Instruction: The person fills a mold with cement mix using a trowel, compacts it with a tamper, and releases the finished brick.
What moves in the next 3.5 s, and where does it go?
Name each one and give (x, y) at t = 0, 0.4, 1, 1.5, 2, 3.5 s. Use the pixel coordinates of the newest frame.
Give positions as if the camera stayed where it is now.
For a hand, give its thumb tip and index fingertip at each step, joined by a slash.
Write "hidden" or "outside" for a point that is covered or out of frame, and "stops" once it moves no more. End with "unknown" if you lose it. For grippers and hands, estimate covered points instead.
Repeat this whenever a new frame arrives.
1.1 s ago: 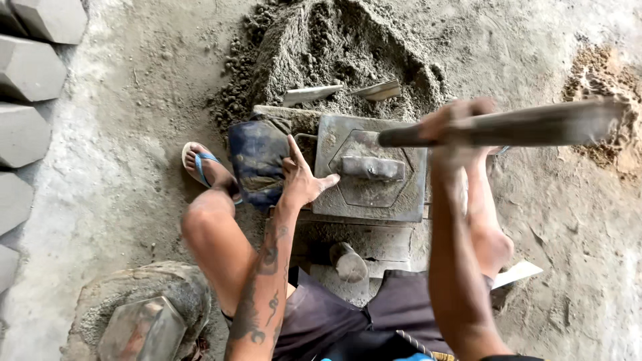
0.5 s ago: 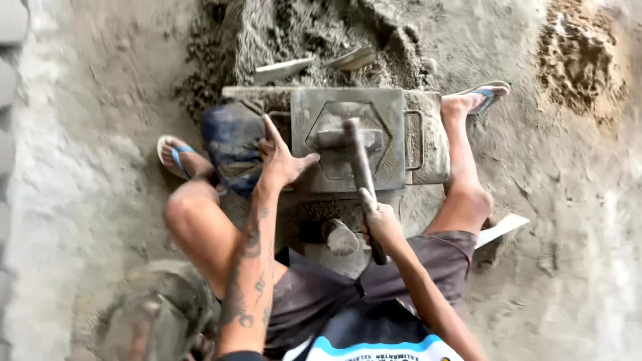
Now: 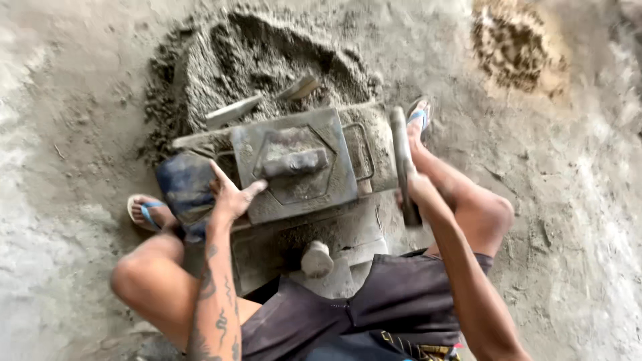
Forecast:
metal rod: (405, 166) (392, 141) (396, 162) stops
square metal mold with side handles: (294, 164) (294, 164) (300, 174) (324, 260) (324, 257) (309, 240)
hexagonal tamper plate with handle: (294, 163) (294, 163) (301, 172) (323, 265) (325, 265) (318, 261)
left hand: (265, 184)/(208, 160) (263, 179)/(209, 158) (213, 184)/(228, 205) (239, 253)/(259, 274) (244, 247)/(255, 269) (330, 274)/(320, 249)
right hand: (408, 160)/(395, 185) (389, 168)/(394, 193) (354, 136)/(353, 143) (375, 212)/(376, 221) (378, 211)/(377, 216) (336, 276)/(329, 248)

